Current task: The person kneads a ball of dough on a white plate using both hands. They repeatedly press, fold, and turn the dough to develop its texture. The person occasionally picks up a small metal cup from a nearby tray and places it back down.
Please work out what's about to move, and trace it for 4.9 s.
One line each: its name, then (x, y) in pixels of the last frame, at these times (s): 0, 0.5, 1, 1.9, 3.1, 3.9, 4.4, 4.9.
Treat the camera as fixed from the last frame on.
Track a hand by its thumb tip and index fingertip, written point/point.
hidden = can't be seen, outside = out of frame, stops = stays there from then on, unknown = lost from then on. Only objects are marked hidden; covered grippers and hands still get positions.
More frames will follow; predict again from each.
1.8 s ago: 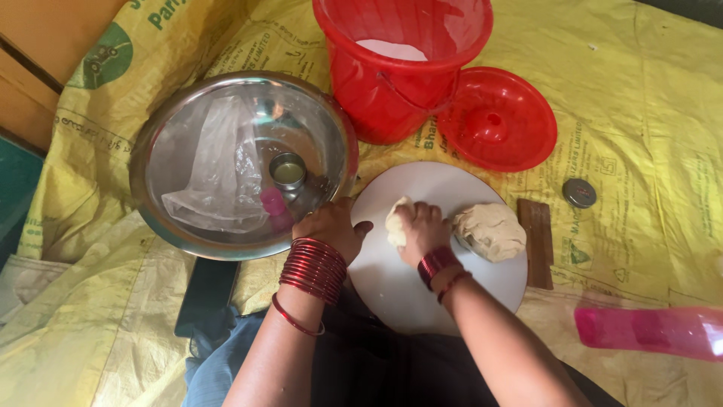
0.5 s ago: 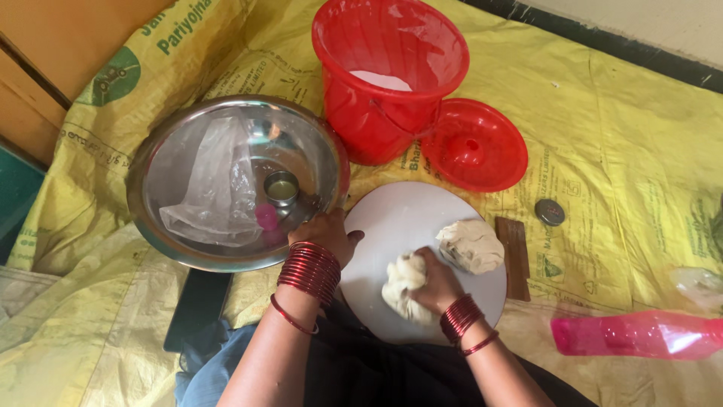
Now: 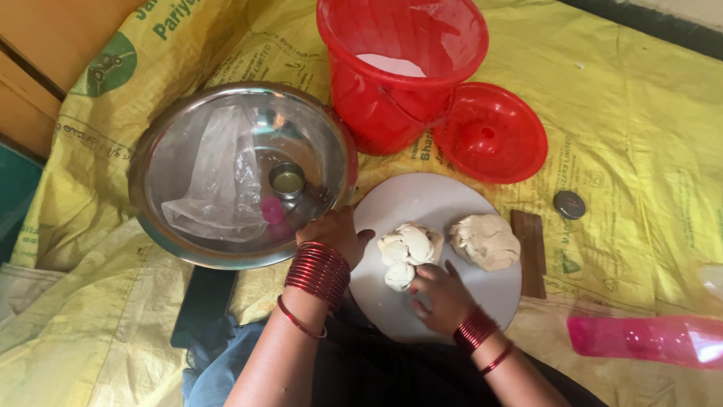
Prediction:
pale dough lump: (407, 253) (396, 258) (400, 266) (400, 259) (408, 268) (401, 258) (411, 268) (421, 186)
left hand: (373, 233)/(347, 218) (375, 233)/(348, 215) (376, 235)/(350, 217) (383, 236)/(356, 221) (367, 228)/(341, 214) (367, 232)/(340, 221) (366, 225)/(341, 204) (374, 228)/(349, 212)
right hand: (414, 302)/(412, 289) (405, 294)/(383, 234) (408, 291)/(382, 240) (389, 242)/(403, 230) (394, 290)/(413, 233) (406, 262)/(399, 240) (404, 273)/(402, 245) (422, 209)/(408, 186)

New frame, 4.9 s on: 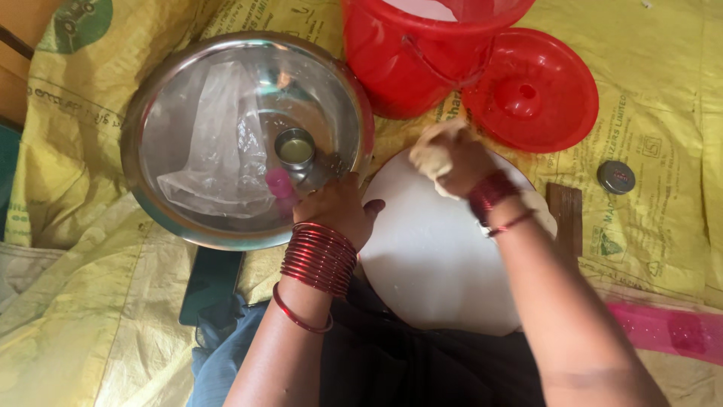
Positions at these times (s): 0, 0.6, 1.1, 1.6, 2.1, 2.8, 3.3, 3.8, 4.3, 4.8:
pale dough lump: (436, 156) (413, 197) (419, 235) (505, 283) (458, 271) (425, 272) (408, 220) (410, 182) (406, 248) (646, 106)
left hand: (382, 206)/(354, 187) (382, 207)/(354, 193) (377, 205)/(351, 176) (277, 334)/(239, 293) (413, 340)/(365, 298) (364, 209)/(336, 193) (377, 207)/(349, 187) (375, 208)/(348, 188) (366, 214)/(336, 193) (364, 215)/(333, 194)
right hand: (437, 181)/(422, 156) (418, 225)/(396, 214) (418, 266)/(405, 266) (498, 295)/(495, 286) (483, 305)/(491, 275) (429, 300)/(432, 255) (410, 224)/(420, 197) (409, 171)/(424, 156) (409, 252)/(417, 226) (558, 208)/(625, 142)

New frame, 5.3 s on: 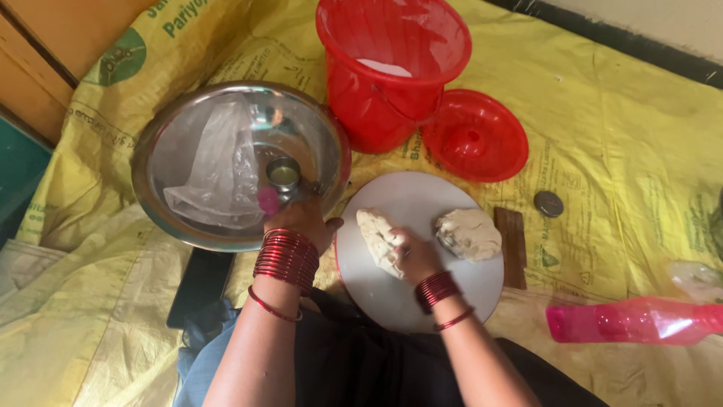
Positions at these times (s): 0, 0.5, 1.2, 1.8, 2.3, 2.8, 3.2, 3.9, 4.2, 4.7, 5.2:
pale dough lump: (381, 240) (367, 238) (368, 216) (370, 244) (438, 174) (380, 241) stops
left hand: (343, 223)/(316, 203) (344, 225)/(319, 210) (346, 224)/(325, 210) (340, 224)/(315, 210) (340, 225)/(315, 212) (340, 223)/(315, 206) (338, 225)/(313, 212) (339, 231)/(315, 219) (340, 231)/(318, 217) stops
right hand: (402, 251)/(394, 237) (360, 263)/(372, 220) (367, 221)/(378, 197) (375, 260)/(380, 235) (433, 221)/(453, 188) (446, 235)/(440, 222) (487, 238)/(485, 235) (506, 231)/(507, 230) (528, 233)/(523, 233) (508, 267)/(504, 243) (523, 256)/(514, 245)

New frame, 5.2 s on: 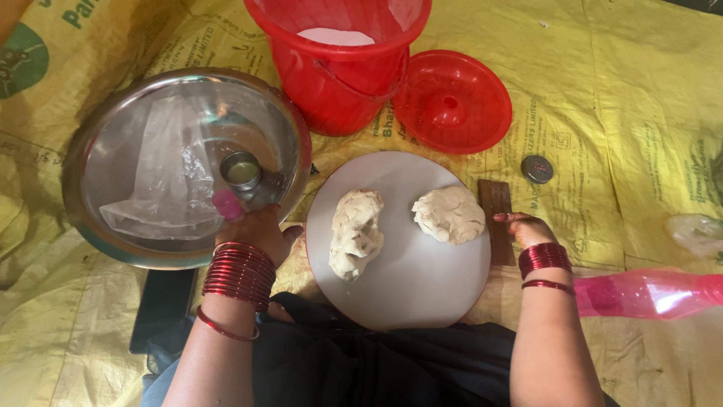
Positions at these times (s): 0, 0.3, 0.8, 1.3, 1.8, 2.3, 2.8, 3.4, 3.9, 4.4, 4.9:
pale dough lump: (450, 215) (450, 215) (431, 203) (411, 258) (434, 231) (421, 243) (402, 244) (413, 247) (408, 236) (410, 239) (416, 245)
left hand: (301, 231)/(276, 215) (304, 233)/(280, 219) (308, 235)/(285, 222) (307, 237)/(285, 223) (308, 237)/(288, 224) (308, 236)/(285, 216) (310, 241)/(289, 230) (307, 241)/(286, 225) (305, 240)/(285, 232) (306, 239)/(284, 230) (307, 237)/(284, 219)
right hand: (510, 229)/(500, 219) (426, 219)/(457, 177) (434, 207)/(443, 183) (411, 256)/(426, 234) (414, 250)/(420, 223) (400, 248)/(421, 194) (392, 258)/(398, 216) (397, 235)/(416, 223) (393, 270)/(438, 241) (407, 265)/(428, 244) (404, 263)/(446, 203)

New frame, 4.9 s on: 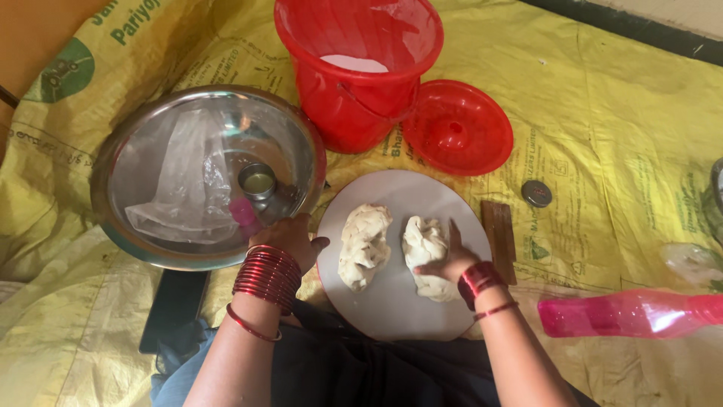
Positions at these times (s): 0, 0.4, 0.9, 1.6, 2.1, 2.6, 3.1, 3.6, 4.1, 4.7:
pale dough lump: (428, 253) (420, 270) (421, 274) (428, 239) (425, 252) (419, 252) (413, 266) (454, 214) (428, 257) (414, 258)
right hand: (414, 271)/(454, 216) (402, 218)/(423, 224) (415, 223)/(416, 220) (437, 273)/(438, 255) (413, 263)/(423, 204) (406, 247)/(420, 207) (403, 252)/(418, 233) (452, 247)/(469, 214) (442, 244)/(446, 219) (406, 277)/(409, 223)

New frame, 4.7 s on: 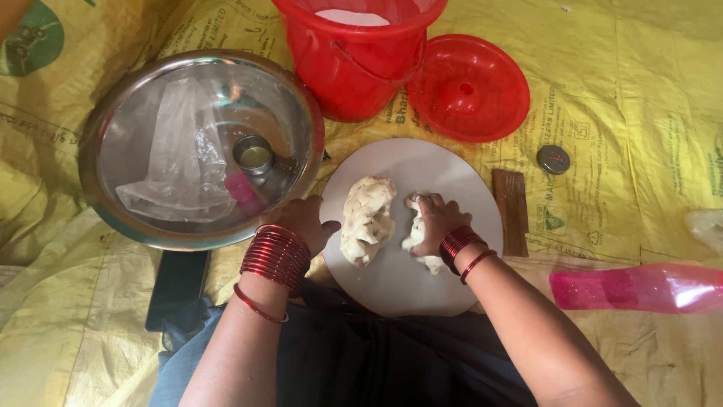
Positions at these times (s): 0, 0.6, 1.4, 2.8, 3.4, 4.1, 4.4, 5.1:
pale dough lump: (367, 219) (367, 219) (367, 219) (406, 236) (397, 232) (426, 213) (406, 217) (405, 225)
pale dough lump: (423, 235) (421, 251) (385, 207) hidden hidden hidden hidden hidden
left hand: (338, 225)/(317, 208) (338, 222)/(317, 208) (334, 220)/(310, 207) (405, 265)/(375, 196) (377, 226)/(373, 203) (393, 214)/(408, 190) (375, 253)/(379, 242) (385, 263)/(395, 183)
right hand: (413, 255)/(417, 199) (413, 258)/(412, 238) (384, 261)/(383, 235) (422, 250)/(381, 190) (400, 229)/(397, 197) (427, 242)/(442, 206) (425, 266)/(416, 249) (410, 269)/(416, 192)

